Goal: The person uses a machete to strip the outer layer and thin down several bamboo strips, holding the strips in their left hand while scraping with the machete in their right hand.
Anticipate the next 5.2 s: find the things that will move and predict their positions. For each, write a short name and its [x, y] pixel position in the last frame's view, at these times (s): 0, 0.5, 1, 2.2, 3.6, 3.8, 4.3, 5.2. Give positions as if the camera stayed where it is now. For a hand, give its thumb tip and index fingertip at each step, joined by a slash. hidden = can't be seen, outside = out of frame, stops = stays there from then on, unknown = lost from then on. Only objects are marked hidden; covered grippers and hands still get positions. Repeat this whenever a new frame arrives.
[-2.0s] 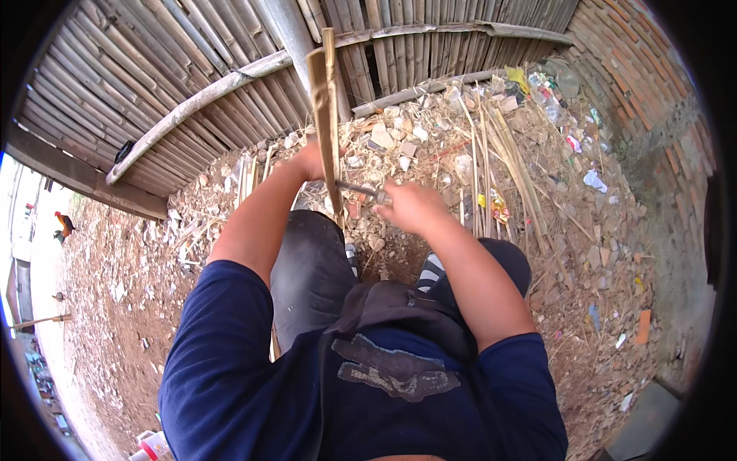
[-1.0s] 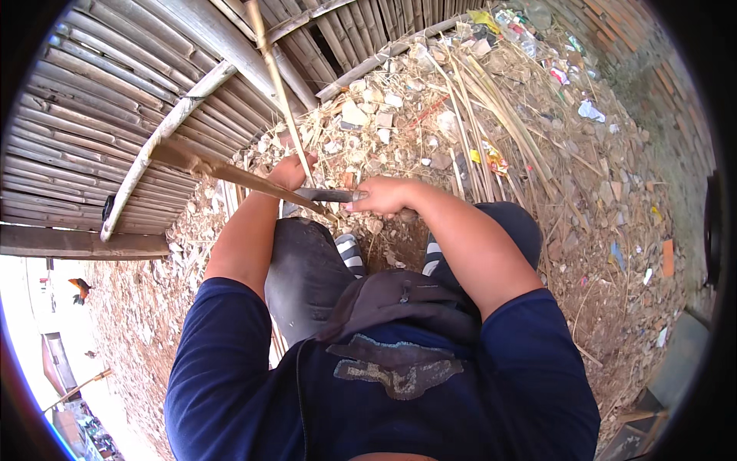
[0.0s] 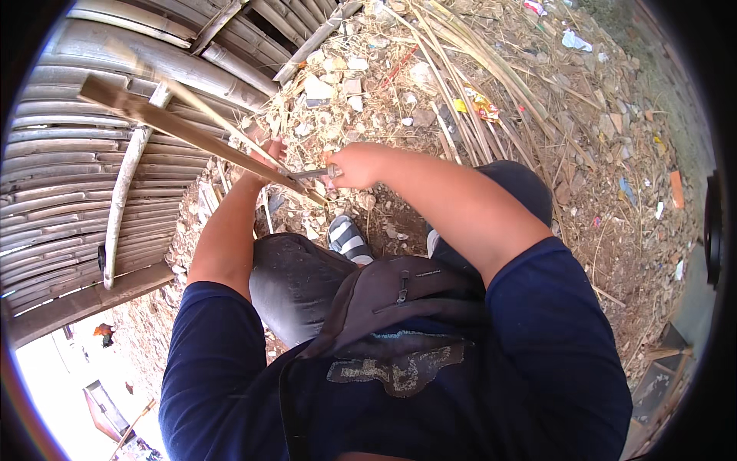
machete: [309, 174] [278, 200] [282, 200] [336, 81] [332, 68] [325, 58] [330, 85] [307, 80]
wide bamboo strip: [207, 143] [185, 229] [184, 222] [316, 40] [333, 3] outside [305, 20] [273, 33]
thin pale bamboo strip: [219, 119] [170, 189] [168, 192] [318, 10] outside outside [309, 9] [273, 16]
left hand: [277, 146]/[281, 156] [243, 168]/[253, 176] [211, 183]/[221, 181] [191, 153]/[212, 140] [172, 168]/[201, 150] stops
right hand: [330, 195]/[338, 177] [298, 212]/[310, 199] [300, 215]/[309, 198] [357, 105]/[377, 96] [358, 89]/[373, 88] [351, 80]/[356, 77] [352, 99]/[366, 103] [338, 89]/[354, 98]

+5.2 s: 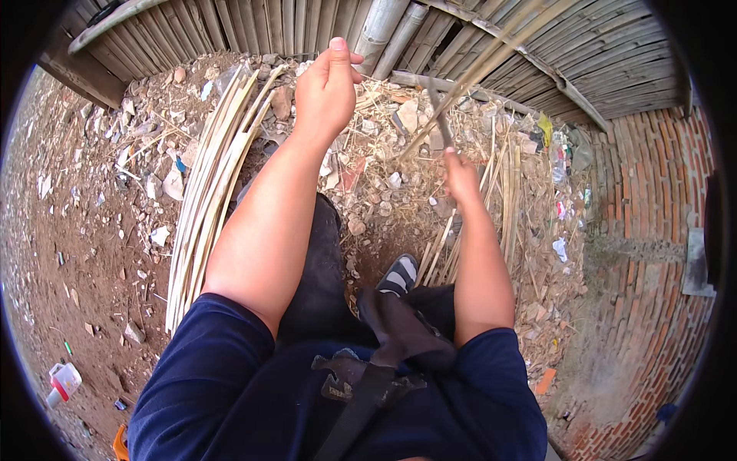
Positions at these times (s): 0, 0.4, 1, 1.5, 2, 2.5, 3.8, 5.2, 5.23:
machete: [441, 119] [438, 135] [402, 150] [396, 176] [398, 181] [396, 177] [396, 176] [393, 171] [392, 170]
wide bamboo strip: [472, 71] [465, 86] [398, 79] [373, 71] [366, 77] [355, 68] [356, 70] [341, 75] [339, 75]
thin pale bamboo strip: [489, 67] [488, 83] [412, 71] [397, 64] [399, 75] [386, 64] [387, 71] stops
left hand: [344, 41]/[364, 65] [344, 44]/[365, 66] [399, 64]/[366, 36] [387, 55]/[383, 50] [378, 42]/[371, 82] [372, 38]/[366, 74] [373, 40]/[365, 77] [366, 80]/[383, 50] [366, 79]/[383, 50]
right hand: [452, 151]/[448, 165] [452, 158]/[446, 174] [415, 181]/[423, 190] [408, 204]/[419, 198] [410, 207]/[412, 197] [411, 203]/[412, 193] [417, 200]/[417, 188] [396, 194]/[406, 189] [396, 193]/[406, 188]

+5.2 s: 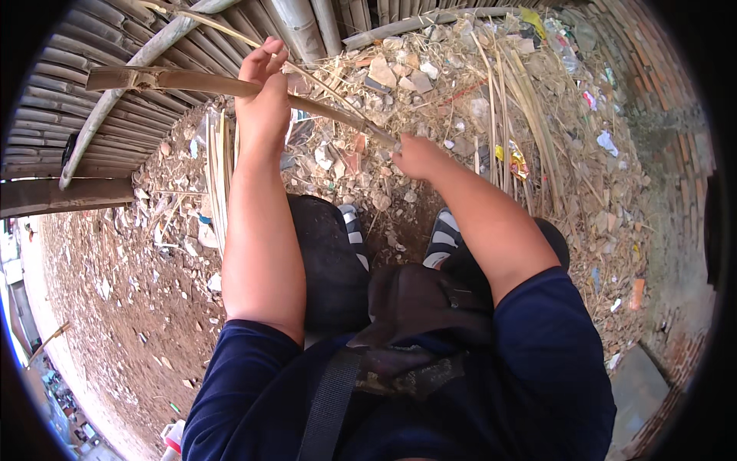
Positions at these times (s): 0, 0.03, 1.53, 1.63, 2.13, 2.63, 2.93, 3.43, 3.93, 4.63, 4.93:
machete: [382, 135] [381, 135] [390, 137] [387, 137] [388, 140] [390, 140] [394, 140] [404, 128] [430, 103] [395, 54] [418, 43]
wide bamboo strip: [253, 90] [252, 91] [259, 89] [258, 89] [254, 91] [252, 92] [250, 96] [243, 89] [196, 117] [181, 207] [199, 218]
thin pale bamboo strip: [288, 63] [286, 64] [323, 71] [325, 69] [317, 62] [323, 66] [422, 77] stops
left hand: [278, 79]/[275, 44] [277, 79]/[276, 44] [292, 79]/[292, 43] [295, 82]/[299, 43] [285, 80]/[299, 49] [283, 78]/[296, 48] [280, 82]/[294, 52] [258, 57]/[282, 50] [149, 106]/[214, 60] unknown
right hand: [395, 156]/[405, 146] [394, 156]/[404, 145] [402, 149]/[416, 147] [399, 152]/[414, 149] [399, 153]/[410, 149] [418, 157]/[415, 147] [432, 168]/[431, 162] [439, 157]/[442, 145] [480, 151]/[482, 128] [442, 129]/[441, 99] [469, 132]/[464, 101]

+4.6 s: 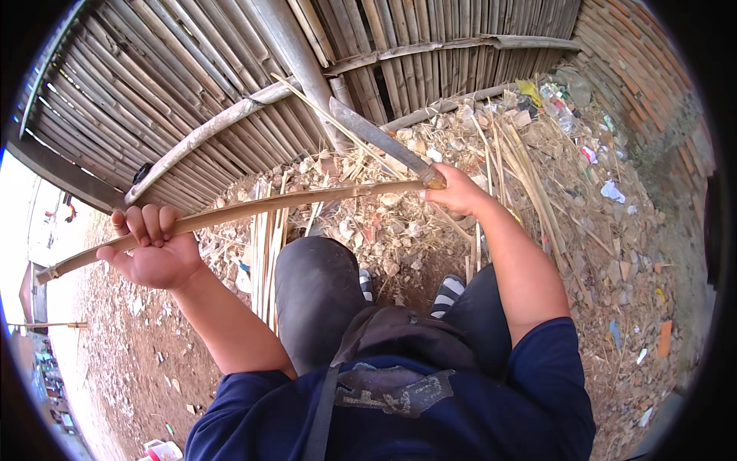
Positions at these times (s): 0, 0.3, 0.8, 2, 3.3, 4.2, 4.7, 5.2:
machete: [386, 142] [393, 132] [443, 84] [448, 121] [318, 239] [304, 233] [320, 222] [326, 199]
wide bamboo strip: [236, 212] [245, 218] [298, 222] [288, 227] [313, 257] [308, 254] [325, 243] [314, 237]
left hand: [97, 253]/[119, 219] [99, 264]/[112, 239] [158, 250]/[126, 280] [233, 310]/[223, 319] [282, 318]/[284, 331] [287, 307]/[297, 325] [312, 277]/[320, 297] [299, 287]/[306, 305]
right hand: [422, 196]/[425, 174] [435, 193]/[435, 171] [456, 175]/[462, 160] [468, 171]/[478, 161] [373, 252]/[383, 230] [376, 235]/[375, 224] [389, 224]/[387, 211] [398, 209]/[395, 198]

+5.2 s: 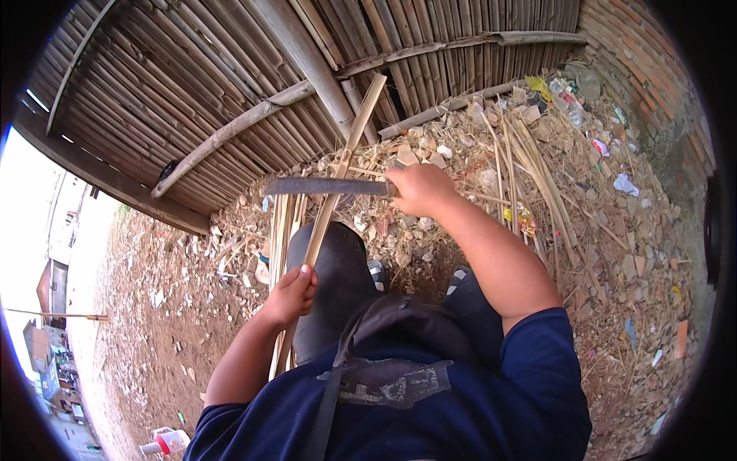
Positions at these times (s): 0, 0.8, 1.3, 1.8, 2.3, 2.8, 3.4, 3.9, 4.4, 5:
machete: [334, 187] [339, 211] [336, 219] [333, 226] [334, 223] [331, 220] [341, 201] [329, 224] [339, 220] [343, 199]
wide bamboo strip: [322, 221] [330, 242] [330, 252] [330, 254] [333, 252] [332, 254] [333, 245] [334, 249] [338, 242] [335, 239]
left hand: [307, 267]/[313, 284] [309, 292]/[308, 305] [308, 300]/[304, 310] [307, 301]/[305, 311] [309, 297]/[307, 308] [309, 298]/[307, 309] [295, 334]/[284, 331] [289, 331]/[288, 345] [294, 327]/[297, 346] [298, 326]/[297, 341]
right hand: [401, 196]/[398, 187] [406, 208]/[398, 197] [395, 227]/[391, 218] [394, 224]/[389, 217] [395, 221]/[391, 214] [394, 219]/[387, 213] [402, 205]/[391, 194] [390, 222]/[386, 216] [392, 220]/[395, 204] [402, 206]/[398, 200]

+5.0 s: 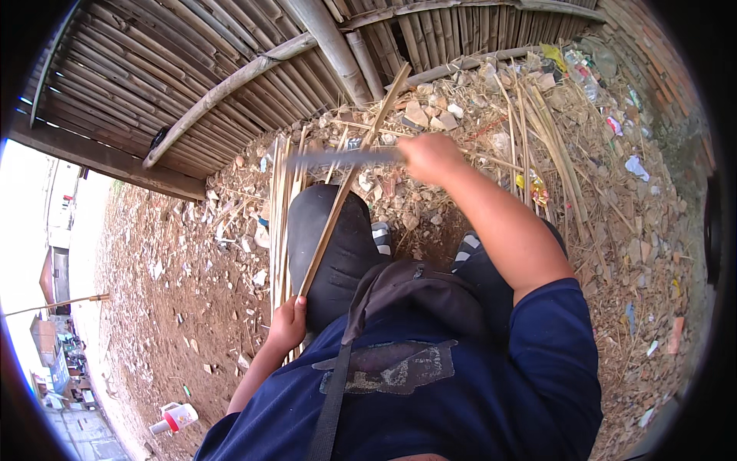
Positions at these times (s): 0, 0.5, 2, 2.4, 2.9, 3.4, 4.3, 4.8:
machete: [349, 157] [356, 146] [362, 139] [331, 180] [369, 133] [365, 131] [391, 118] [338, 158]
wide bamboo strip: [340, 201] [346, 196] [347, 195] [346, 197] [349, 194] [349, 190] [353, 197] [355, 188]
right hand: [413, 165]/[409, 159] [424, 156]/[418, 150] [425, 158]/[424, 149] [402, 182]/[398, 176] [429, 162]/[426, 152] [425, 156]/[424, 151] [445, 146]/[443, 142] [415, 163]/[408, 157]

